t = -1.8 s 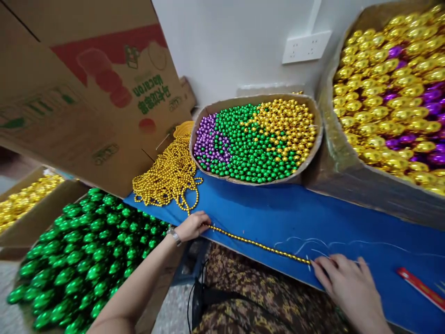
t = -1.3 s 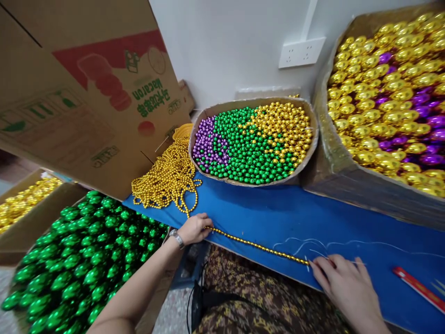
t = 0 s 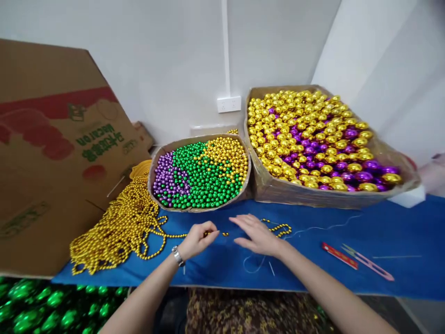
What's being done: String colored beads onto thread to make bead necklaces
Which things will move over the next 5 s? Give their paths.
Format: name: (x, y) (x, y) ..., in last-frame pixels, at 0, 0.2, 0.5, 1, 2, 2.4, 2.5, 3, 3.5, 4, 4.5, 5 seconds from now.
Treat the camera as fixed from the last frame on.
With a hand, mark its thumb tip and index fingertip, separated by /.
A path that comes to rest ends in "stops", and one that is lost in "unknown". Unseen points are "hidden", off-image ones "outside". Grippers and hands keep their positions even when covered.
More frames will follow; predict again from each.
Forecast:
long gold bead strand: (161, 243) (164, 242) (175, 246) (167, 220) (160, 225) (161, 223) (162, 224) (163, 223) (163, 224) (164, 235) (170, 229) (187, 232)
pink thread snips: (369, 263) (369, 263) (365, 259) (359, 252) (243, 229) (244, 230) (245, 232) (243, 231) (243, 231) (297, 231) (321, 226) (294, 213)
left hand: (219, 231)/(216, 236) (210, 231)/(208, 237) (180, 227)/(177, 232) (191, 224)/(188, 226) (190, 222)/(187, 228) (190, 222)/(186, 229) (189, 222)/(186, 228) (190, 222)/(187, 228) (190, 221)/(186, 228) (197, 227)/(196, 228) (203, 226)/(202, 222) (259, 240)/(261, 239)
right hand: (235, 240)/(229, 222) (227, 236)/(226, 236) (295, 212)/(294, 216) (361, 250)/(354, 243) (247, 231)/(250, 230) (247, 234)/(250, 234) (248, 234)/(251, 235) (246, 233)/(249, 231) (246, 234)/(249, 234) (293, 229)/(292, 227) (314, 229)/(318, 225) (294, 214)/(295, 208)

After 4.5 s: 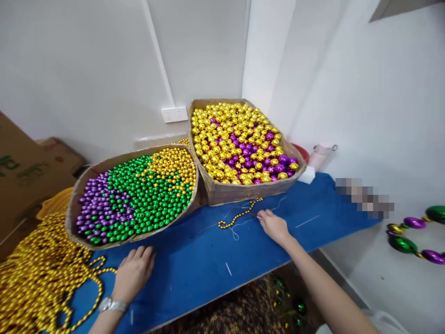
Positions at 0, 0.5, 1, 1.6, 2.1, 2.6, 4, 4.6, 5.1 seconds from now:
short gold bead strand with thread: (240, 214) (240, 214) (235, 223) (239, 231) (251, 238) (252, 238) (244, 239) stops
long gold bead strand: (99, 278) (126, 274) stops
pink thread snips: (260, 217) (241, 212) (247, 209) (393, 270) (352, 299) (331, 291) (288, 234) stops
long beading needle: (307, 221) (307, 221) (307, 221) (307, 221) (307, 221) (307, 221) (252, 250) (248, 252) (248, 253)
left hand: (153, 254)/(153, 250) (212, 248)/(215, 247) (228, 236)/(232, 235) (307, 253)/(303, 256) (335, 274)/(333, 278) (335, 280)/(335, 284) (243, 243)/(244, 245) stops
right hand: (258, 221)/(260, 217) (242, 211)/(243, 206) (244, 207)/(244, 206) (404, 267)/(389, 267) (375, 317)/(364, 301) (352, 304)/(339, 294) (263, 263)/(256, 260) (258, 264)/(251, 261) (258, 264)/(250, 264)

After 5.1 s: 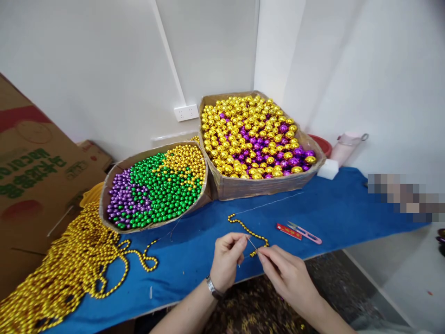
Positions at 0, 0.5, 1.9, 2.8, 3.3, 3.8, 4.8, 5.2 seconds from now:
short gold bead strand with thread: (248, 231) (246, 230) (283, 206) stops
long beading needle: (254, 246) (252, 248) (226, 180) (206, 212) (225, 202) (232, 195) (211, 209) (209, 211)
small green bead: hidden hidden hidden (183, 202) (235, 209) (240, 205) (224, 215) (222, 216)
large gold oval bead: hidden hidden hidden hidden hidden (220, 156) (184, 199) (183, 199)
left hand: (246, 237)/(249, 238) (247, 232)/(245, 237) (174, 200)/(176, 198) (179, 198)/(188, 198) (226, 166)/(229, 161) (221, 159)/(224, 154) (183, 200)/(185, 192) (182, 205)/(180, 198)
right hand: (262, 257)/(255, 255) (259, 253)/(250, 248) (232, 183)/(228, 181) (222, 221)/(215, 219) (239, 215)/(232, 211) (243, 212)/(236, 205) (232, 218)/(226, 215) (232, 219)/(226, 216)

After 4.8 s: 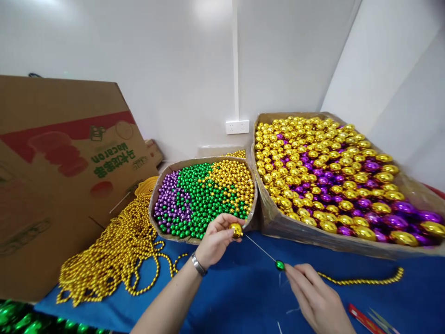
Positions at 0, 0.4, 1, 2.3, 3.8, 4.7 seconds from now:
long beading needle: (261, 249) (259, 252) (258, 251) (316, 254) (281, 265) (324, 236)
small green bead: (280, 265) (277, 267) (278, 268) (337, 279) (289, 276) (347, 267)
large gold oval bead: (236, 230) (236, 230) (235, 231) hidden hidden (356, 305)
large gold oval bead: hidden hidden hidden (303, 201) (270, 250) (334, 248)
left hand: (235, 231)/(238, 221) (234, 238)/(233, 228) (235, 239)/(230, 234) (308, 207)/(307, 196) (280, 263)/(266, 235) (364, 311)/(377, 300)
right hand: (294, 278)/(282, 266) (296, 281)/(283, 268) (297, 285)/(283, 272) (353, 296)/(334, 282) (301, 291)/(288, 276) (354, 277)/(342, 277)

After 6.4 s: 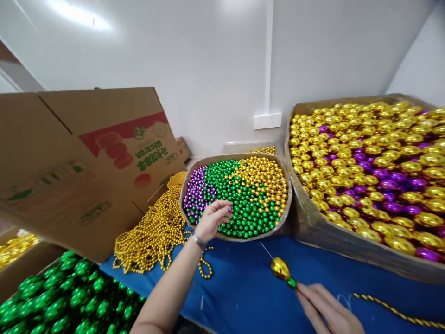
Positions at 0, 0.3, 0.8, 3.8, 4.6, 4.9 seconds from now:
long beading needle: (268, 253) (265, 248) (268, 251) hidden (257, 299) (259, 285)
small green bead: (292, 283) (289, 278) (292, 281) (346, 329) stops
large gold oval bead: (280, 269) (276, 263) (278, 265) (325, 322) stops
small purple bead: (229, 210) (253, 234) (255, 237) hidden hidden hidden
large green oval bead: hidden hidden hidden (205, 265) (231, 276) (224, 265)
left hand: (229, 208)/(231, 205) (253, 233)/(254, 228) (260, 240)/(259, 231) (192, 257)/(209, 254) (232, 281)/(228, 256) (231, 280)/(224, 248)

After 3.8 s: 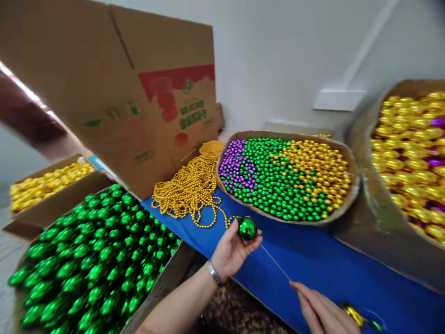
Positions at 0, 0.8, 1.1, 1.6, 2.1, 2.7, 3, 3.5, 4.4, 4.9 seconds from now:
long beading needle: hidden (295, 273) (302, 263) (306, 267) (306, 274) (308, 276) (312, 277) (311, 274) (320, 241) (327, 239)
large green oval bead: (247, 229) (279, 247) (268, 235) (272, 240) (288, 252) (295, 253) (303, 258) (301, 254) (339, 266) (343, 262)
left hand: (235, 219)/(251, 222) (283, 252)/(274, 228) (275, 250)/(270, 221) (274, 254)/(278, 226) (295, 271)/(288, 235) (304, 276)/(296, 239) (311, 282)/(304, 241) (313, 279)/(301, 239) (324, 196)/(329, 199) (325, 214)/(323, 213)

